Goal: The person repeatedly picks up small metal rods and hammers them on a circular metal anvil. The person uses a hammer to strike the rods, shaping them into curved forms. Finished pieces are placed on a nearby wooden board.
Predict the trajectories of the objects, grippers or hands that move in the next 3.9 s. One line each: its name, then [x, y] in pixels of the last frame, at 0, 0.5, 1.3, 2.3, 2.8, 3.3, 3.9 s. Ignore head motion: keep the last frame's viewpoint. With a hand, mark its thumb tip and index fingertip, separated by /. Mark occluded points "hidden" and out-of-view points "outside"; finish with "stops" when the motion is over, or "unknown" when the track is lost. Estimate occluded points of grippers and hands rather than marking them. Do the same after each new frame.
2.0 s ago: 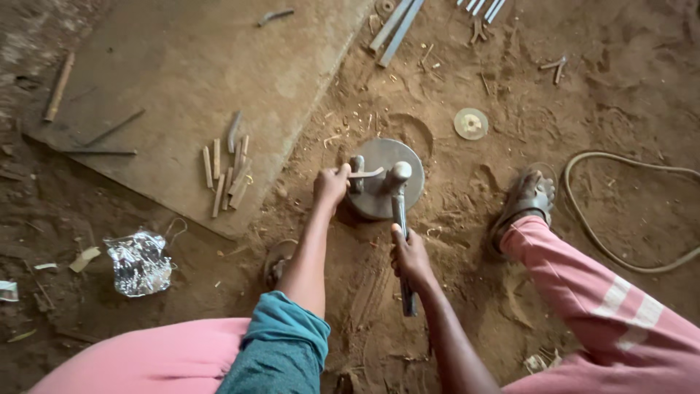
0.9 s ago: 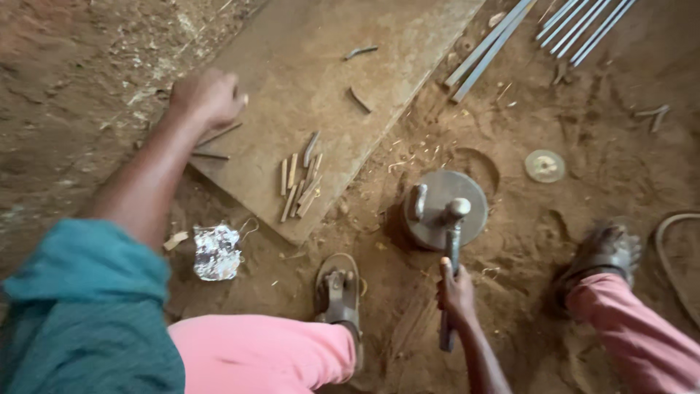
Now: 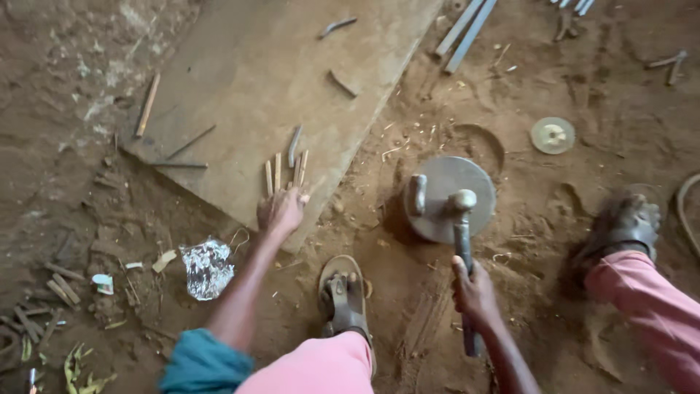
metal hammer: [463, 245] [451, 232] [491, 215] [574, 242] outside [488, 235] [467, 223]
short flat metal rod: [292, 197] [421, 186] [427, 185] [431, 190] [431, 191] [435, 192] [296, 148]
left hand: [304, 197]/[303, 187] [413, 172]/[412, 173] [416, 172]/[406, 186] [420, 180]/[412, 194] [411, 171]/[408, 193] [418, 177]/[415, 193] [299, 126]/[285, 130]
right hand: [456, 259]/[459, 275] [443, 242]/[439, 259] [479, 233]/[473, 232] [513, 246]/[492, 240] [647, 262]/[616, 247] [480, 248]/[471, 260] [455, 234]/[457, 249]

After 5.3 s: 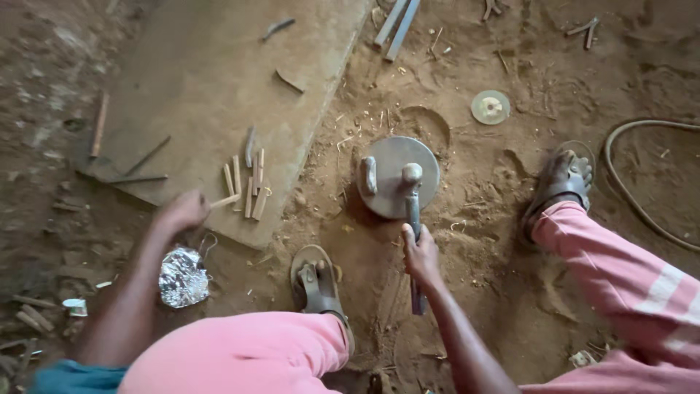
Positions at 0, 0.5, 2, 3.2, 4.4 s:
small rusty metal rod: [222, 202] [379, 170] [389, 177] stops
left hand: [208, 206]/[202, 211] [364, 167]/[361, 163] [376, 167]/[374, 181] stops

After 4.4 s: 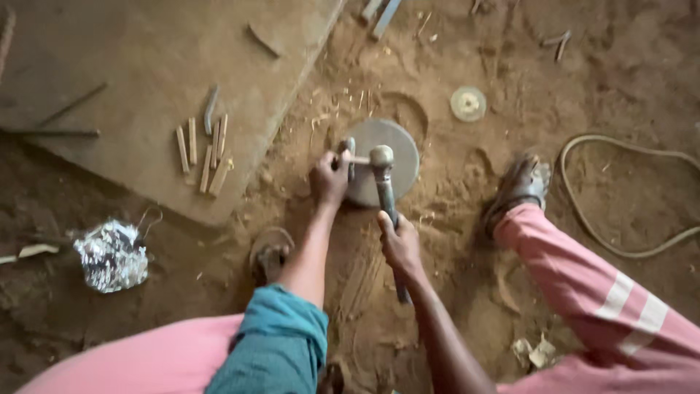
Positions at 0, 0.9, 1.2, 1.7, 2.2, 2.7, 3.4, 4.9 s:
metal hammer: [386, 200] [506, 156] [488, 180] [396, 199] [388, 185] [400, 183] [404, 185] [397, 182]
right hand: [382, 213]/[379, 229] [481, 188]/[465, 201] [428, 199]/[414, 208] [390, 214]/[391, 230] [381, 201]/[381, 218] [390, 194]/[381, 202] [392, 189]/[379, 196] [391, 198]/[384, 204]

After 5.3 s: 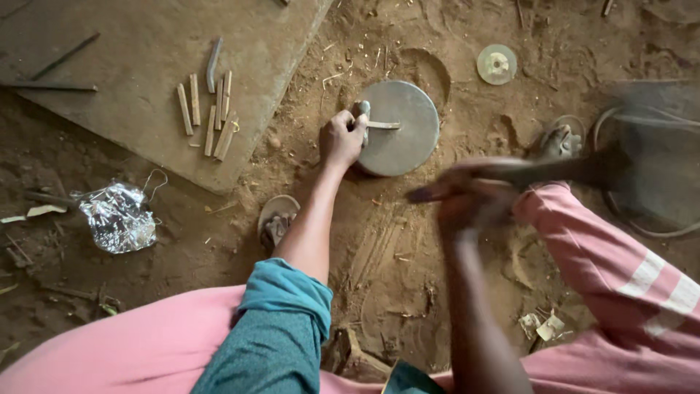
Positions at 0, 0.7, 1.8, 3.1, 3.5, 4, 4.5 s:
metal hammer: [580, 170] [512, 142] [417, 170] [412, 170] [416, 176] [421, 181] [423, 179]
small rusty metal rod: [381, 125] [380, 123] [374, 123] outside stops
curved gray metal rod: [212, 63] [212, 63] [212, 63] [212, 63] [212, 63] [220, 53] outside
left hand: [365, 115]/[356, 130] [366, 113]/[354, 126] [360, 104]/[356, 129] [149, 62]/[127, 52] [203, 79]/[194, 82] [224, 72]/[215, 71] outside
right hand: [495, 155]/[465, 159] [464, 163]/[453, 168] [409, 181]/[408, 196] [403, 180]/[403, 194] [406, 189]/[409, 202] [410, 194]/[413, 208] [411, 193]/[415, 205]

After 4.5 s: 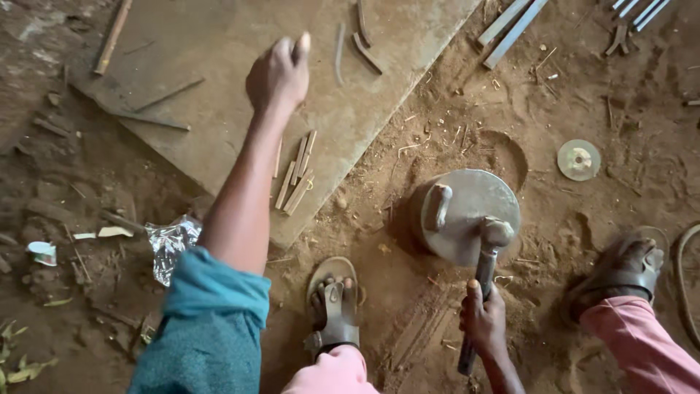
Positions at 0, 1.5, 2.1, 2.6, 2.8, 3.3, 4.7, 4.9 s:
metal hammer: [487, 269] [472, 247] [468, 263] [499, 263] [517, 257] [472, 253] [487, 258] [639, 270]
small rusty metal rod: hidden [403, 155] [421, 190] [437, 195] [443, 200] [437, 197] [446, 200] [448, 200]
left hand: [303, 40]/[292, 59] [375, 151]/[369, 157] [414, 169]/[398, 175] [429, 188]/[413, 193] [436, 189]/[426, 189] [433, 190]/[424, 193] stops
right hand: [472, 282]/[473, 295] [460, 256]/[453, 270] [458, 272]/[451, 283] [486, 275]/[475, 281] [499, 275]/[488, 277] [467, 265]/[459, 273] [487, 271]/[479, 284] [595, 299]/[563, 303]

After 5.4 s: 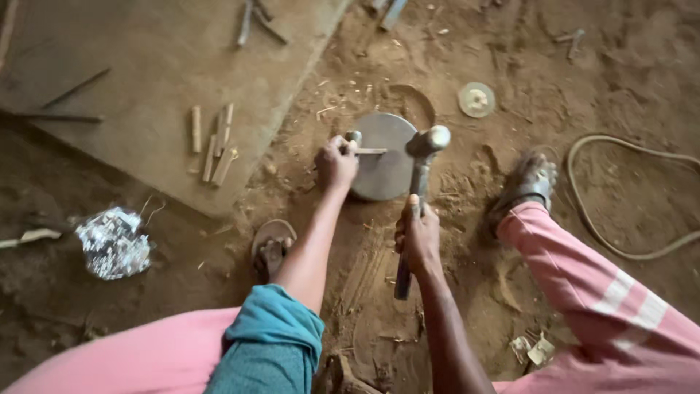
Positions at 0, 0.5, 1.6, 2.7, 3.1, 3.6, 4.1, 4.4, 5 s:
metal hammer: [420, 186] [392, 189] [552, 200] [413, 194] [554, 198] [409, 192] [387, 210] [382, 224] [376, 216]
small rusty metal rod: [367, 151] [364, 150] [370, 153] [368, 149] [371, 151] [341, 84] [341, 84] [342, 82] [326, 99]
left hand: [354, 140]/[347, 148] [354, 139]/[347, 147] [356, 142]/[348, 149] [356, 138]/[349, 148] [359, 136]/[351, 147] [314, 128]/[317, 145] [326, 108]/[319, 110] [341, 89]/[333, 89] [327, 99]/[324, 109]
right hand: [412, 198]/[406, 217] [395, 193]/[391, 210] [462, 196]/[435, 196] [408, 202]/[405, 221] [455, 198]/[440, 201] [406, 201]/[403, 221] [380, 222]/[380, 239] [377, 240]/[380, 243] [370, 230]/[369, 237]

